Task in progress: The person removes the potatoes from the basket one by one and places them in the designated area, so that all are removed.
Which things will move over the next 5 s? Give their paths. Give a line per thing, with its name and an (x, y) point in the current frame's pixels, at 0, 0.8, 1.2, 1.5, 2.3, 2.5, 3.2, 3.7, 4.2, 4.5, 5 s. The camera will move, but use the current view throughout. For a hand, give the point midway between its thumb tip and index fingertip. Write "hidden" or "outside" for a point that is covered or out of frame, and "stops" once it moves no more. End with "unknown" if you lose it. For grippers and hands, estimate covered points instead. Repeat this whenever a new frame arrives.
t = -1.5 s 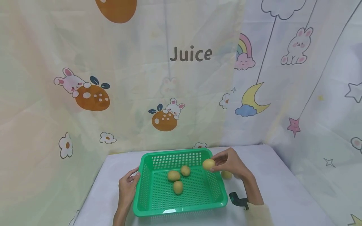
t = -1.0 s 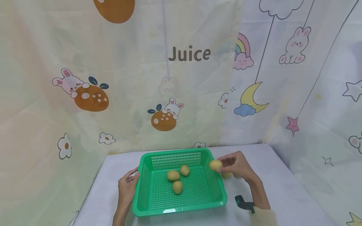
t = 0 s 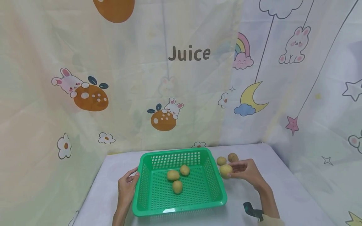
pale yellow potato: (226, 170) (229, 177) (230, 180) (230, 182) stops
right hand: (230, 172) (233, 178) (234, 182) (234, 183) (235, 186) stops

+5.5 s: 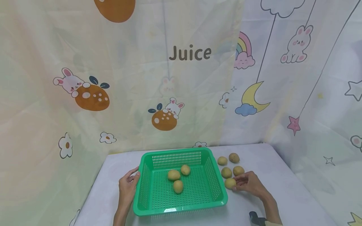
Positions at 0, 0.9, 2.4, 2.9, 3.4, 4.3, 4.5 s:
right hand: (236, 186) (237, 185) (238, 170) (229, 161) (216, 155) (196, 155) (192, 156)

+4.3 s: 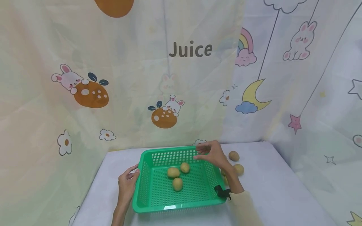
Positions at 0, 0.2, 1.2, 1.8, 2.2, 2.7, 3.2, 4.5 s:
round yellow-brown potato: (185, 168) (185, 168) (185, 168) (185, 168) (185, 168) (185, 168) (185, 167) (185, 157)
right hand: (196, 153) (192, 154) (188, 165) (188, 169) (188, 169) (188, 170) (186, 170) (186, 160)

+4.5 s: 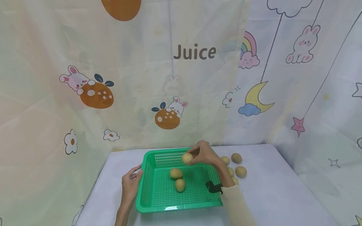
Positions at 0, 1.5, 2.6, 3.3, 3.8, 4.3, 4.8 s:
round yellow-brown potato: (188, 158) (200, 164) (212, 167) (219, 168) (224, 169) (229, 171) (231, 174)
right hand: (189, 160) (202, 166) (213, 169) (221, 169) (226, 171) (230, 172) (234, 176)

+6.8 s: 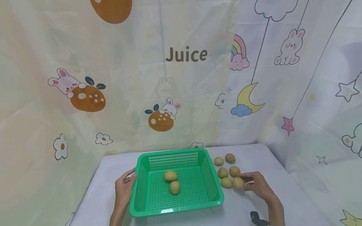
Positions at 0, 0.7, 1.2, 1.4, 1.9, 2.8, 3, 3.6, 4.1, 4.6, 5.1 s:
right hand: (241, 185) (243, 186) (243, 186) (243, 185) (243, 185) (246, 183) (248, 183) (245, 171) (233, 166) (219, 166) (207, 170)

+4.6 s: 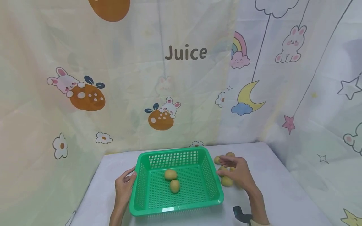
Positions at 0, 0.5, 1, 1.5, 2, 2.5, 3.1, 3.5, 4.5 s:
right hand: (219, 165) (207, 169) (198, 172) (190, 176) (183, 181) (179, 186) (178, 189) (177, 187) (175, 184)

